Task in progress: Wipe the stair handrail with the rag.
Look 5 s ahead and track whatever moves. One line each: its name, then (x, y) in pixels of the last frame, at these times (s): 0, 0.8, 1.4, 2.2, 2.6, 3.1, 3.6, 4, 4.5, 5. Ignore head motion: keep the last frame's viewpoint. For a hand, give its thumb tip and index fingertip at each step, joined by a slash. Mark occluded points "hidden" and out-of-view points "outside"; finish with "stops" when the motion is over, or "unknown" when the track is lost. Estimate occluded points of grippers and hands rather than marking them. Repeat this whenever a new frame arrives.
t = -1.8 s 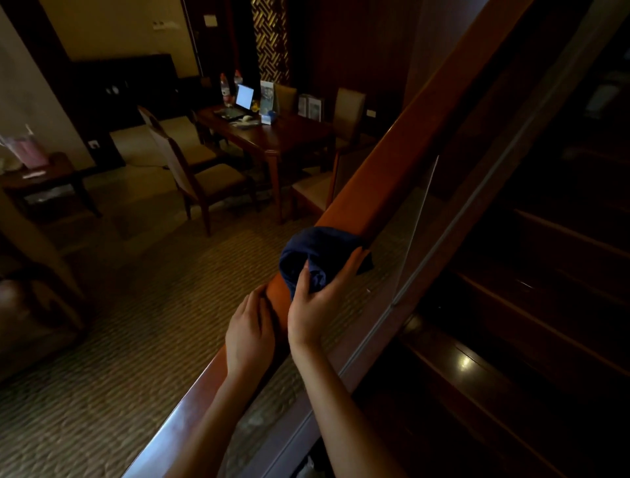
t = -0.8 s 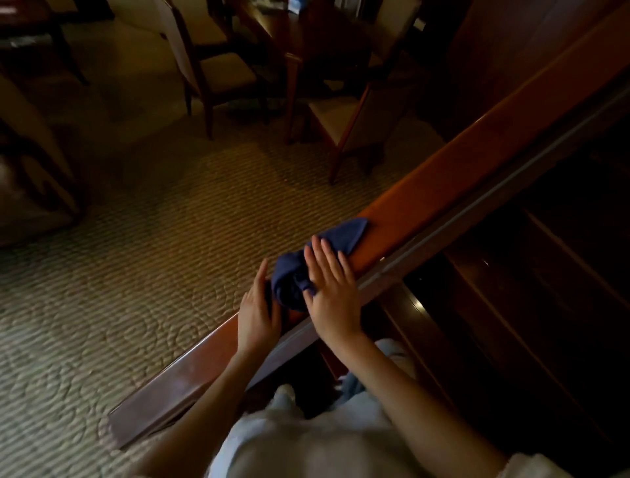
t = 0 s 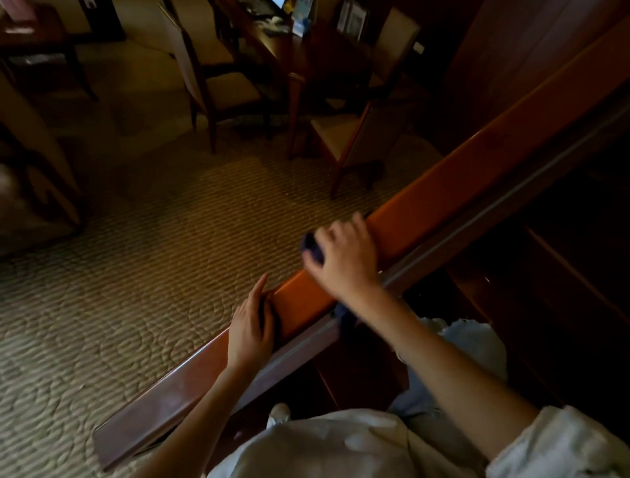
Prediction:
dark blue rag: (325, 254) (297, 258) (298, 270) (425, 229) (453, 204) (452, 201) (469, 189) (495, 140) (502, 143) (401, 170)
left hand: (270, 304)/(265, 277) (269, 310)/(272, 294) (268, 310)/(270, 295) (269, 307)/(272, 289) (346, 272)/(353, 240) (347, 274)/(353, 242) (350, 272)/(356, 241) (351, 271)/(357, 240) (352, 270)/(358, 239) (333, 273)/(347, 248)
right hand: (308, 251)/(326, 240) (283, 254)/(305, 250) (288, 288)/(298, 275) (401, 228)/(442, 215) (435, 197)/(492, 193) (434, 201)/(482, 195) (448, 188)/(489, 175) (459, 154)/(490, 126) (467, 158)/(492, 136) (380, 171)/(412, 169)

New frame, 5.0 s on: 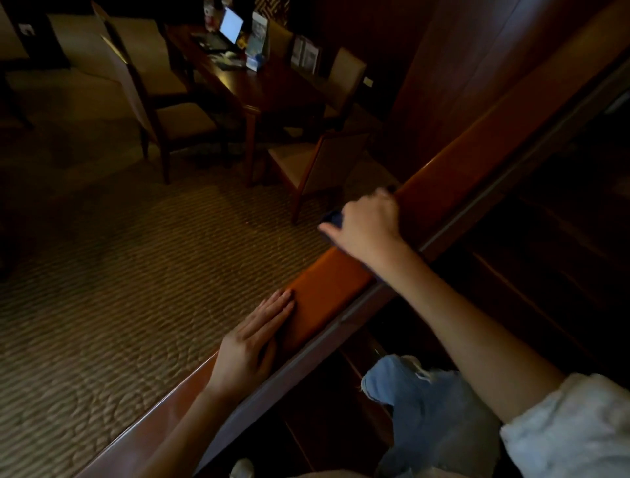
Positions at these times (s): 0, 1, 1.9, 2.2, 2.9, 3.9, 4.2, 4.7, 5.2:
dark blue rag: (341, 217) (298, 281) (356, 279) (262, 335) (376, 260) (350, 279) (423, 227) (449, 205) (433, 210)
left hand: (275, 332)/(290, 302) (229, 372)/(239, 331) (222, 376)/(226, 361) (223, 376)/(227, 357) (262, 357)/(274, 319) (316, 311)/(323, 284) (326, 301)/(341, 267) (386, 245)/(388, 216) (346, 246)/(327, 229)
right hand: (319, 219)/(352, 214) (260, 303)/(281, 295) (325, 220)/(342, 216) (222, 313)/(238, 306) (361, 221)/(362, 212) (318, 292)/(327, 269) (421, 218)/(455, 207) (440, 199)/(474, 193) (402, 223)/(426, 190)

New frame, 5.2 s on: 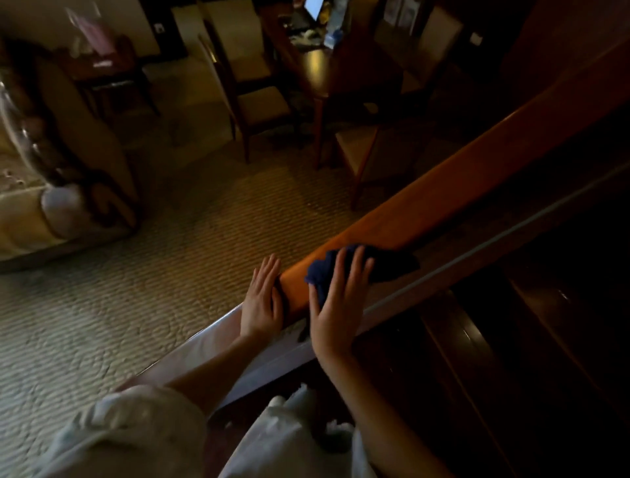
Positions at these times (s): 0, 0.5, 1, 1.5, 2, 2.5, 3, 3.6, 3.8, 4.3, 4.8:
dark blue rag: (345, 268) (312, 262) (323, 239) (344, 253) (340, 269) (386, 248) (420, 214) (415, 200) (467, 186) (476, 203) (435, 218)
left hand: (277, 283)/(275, 262) (276, 288)/(280, 275) (277, 292)/(281, 276) (277, 291)/(282, 277) (275, 290)/(280, 274) (270, 295)/(271, 290) (270, 296)/(272, 290) (279, 294)/(288, 278) (335, 254)/(346, 233) (352, 261)/(359, 232) (353, 265)/(358, 232)
right hand: (311, 277)/(341, 249) (314, 274)/(318, 250) (298, 238)/(327, 230) (315, 236)/(328, 227) (303, 242)/(317, 236) (367, 185)/(388, 184) (411, 193)/(424, 171) (395, 202)/(416, 179) (442, 188)/(491, 179) (464, 191)/(522, 194) (420, 206)/(483, 207)

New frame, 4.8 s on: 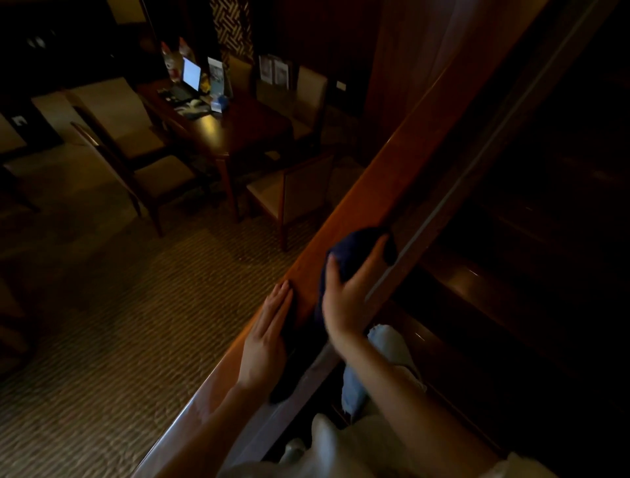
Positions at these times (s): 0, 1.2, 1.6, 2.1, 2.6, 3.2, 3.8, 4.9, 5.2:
dark blue rag: (349, 256) (361, 246) (307, 291) (316, 268) (362, 248) (403, 167) (410, 184) (384, 178) (444, 117)
left hand: (292, 322)/(288, 289) (285, 325)/(287, 290) (282, 318)/(286, 291) (284, 320)/(287, 290) (281, 317)/(287, 295) (277, 321)/(287, 293) (337, 227)/(346, 195) (349, 215)/(338, 209) (351, 219)/(336, 202)
right hand: (332, 250)/(383, 236) (319, 190)/(348, 185) (260, 270)/(280, 257) (283, 250)/(296, 235) (331, 181)/(355, 181) (390, 158)/(405, 138) (399, 176)/(442, 165) (376, 199)/(368, 174) (430, 113)/(433, 87)

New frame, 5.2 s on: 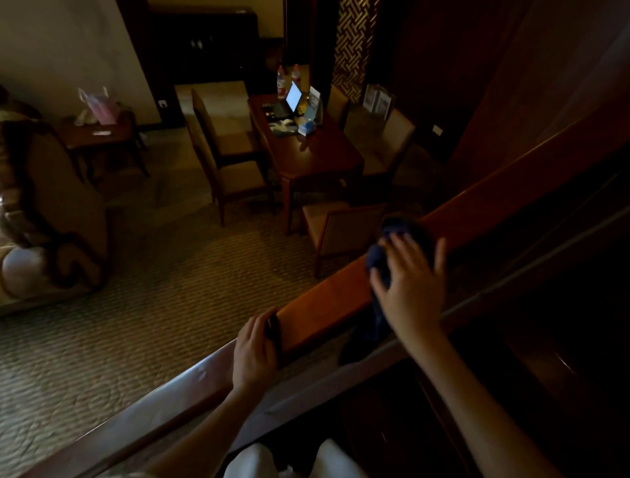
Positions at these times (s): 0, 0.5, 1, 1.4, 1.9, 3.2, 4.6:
dark blue rag: (386, 274) (306, 329) (301, 324) (346, 308) (369, 279) (359, 313) (453, 248)
left hand: (269, 334)/(272, 309) (266, 327)/(258, 303) (264, 334)/(266, 313) (266, 333)/(269, 320) (266, 334)/(268, 329) (281, 323)/(277, 318) (353, 287)/(362, 259)
right hand: (373, 266)/(386, 242) (288, 286)/(303, 279) (266, 299)/(287, 293) (321, 256)/(339, 259) (357, 277)/(366, 254) (355, 296)/(411, 296) (429, 245)/(472, 228)

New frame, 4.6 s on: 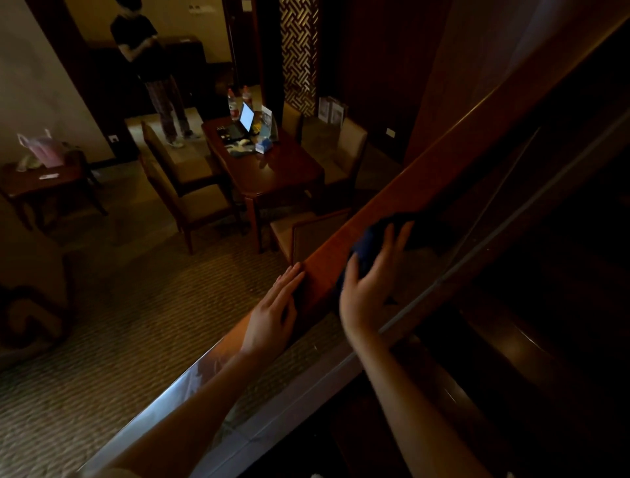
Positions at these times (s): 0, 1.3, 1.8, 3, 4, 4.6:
dark blue rag: (376, 246) (319, 287) (303, 310) (345, 259) (404, 221) (430, 181)
left hand: (293, 298)/(300, 270) (277, 299)/(274, 283) (273, 293)/(260, 269) (270, 304)/(268, 275) (333, 256)/(332, 233) (331, 246)/(336, 241)
right hand: (355, 247)/(390, 226) (309, 258)/(327, 248) (267, 270)/(293, 265) (360, 218)/(375, 197) (436, 181)/(485, 182) (418, 200)/(440, 148)

